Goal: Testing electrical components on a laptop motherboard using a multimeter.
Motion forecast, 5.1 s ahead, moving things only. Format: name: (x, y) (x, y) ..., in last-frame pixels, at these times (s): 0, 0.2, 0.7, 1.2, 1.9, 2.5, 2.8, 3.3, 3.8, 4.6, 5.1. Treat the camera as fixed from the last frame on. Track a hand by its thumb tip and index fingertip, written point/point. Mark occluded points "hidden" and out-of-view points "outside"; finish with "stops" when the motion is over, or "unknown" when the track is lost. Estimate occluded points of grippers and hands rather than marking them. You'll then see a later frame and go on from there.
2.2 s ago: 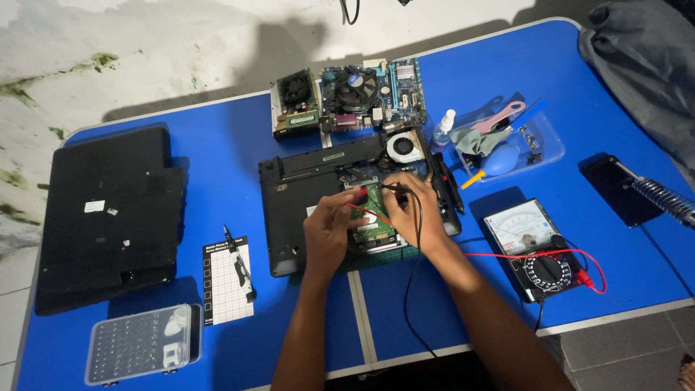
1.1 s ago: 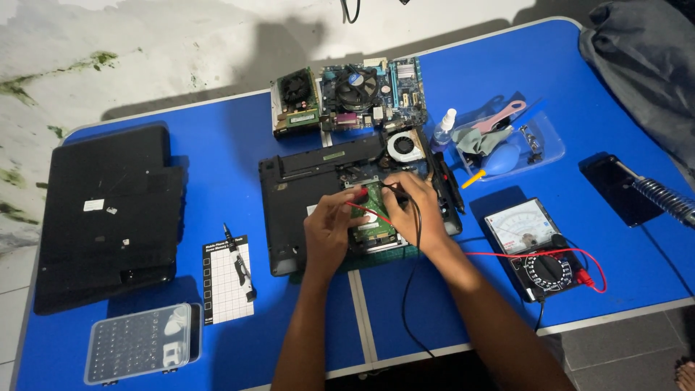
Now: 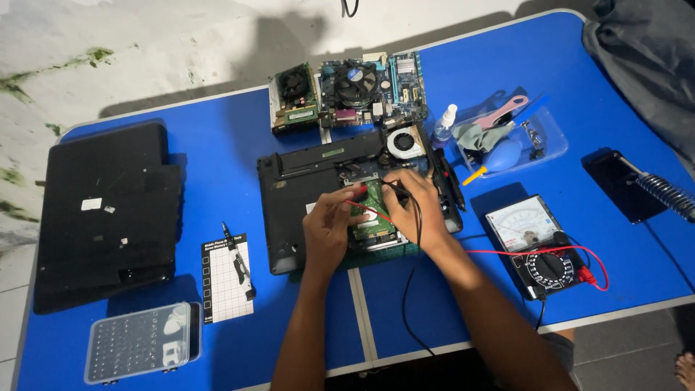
red multimeter probe: (358, 191) (359, 192) (359, 192) (358, 193) (358, 192) (358, 193) (359, 193) (358, 192) (358, 192) (358, 196) (348, 206)
right hand: (385, 187)/(384, 184) (385, 187)/(384, 184) (385, 187)/(383, 184) (388, 187)/(387, 185) (387, 188)/(386, 186) (390, 186)/(388, 183) (391, 187)/(388, 185) (389, 186)/(386, 183) (387, 186)/(385, 183) (384, 188)/(383, 185) (385, 197)/(382, 200)

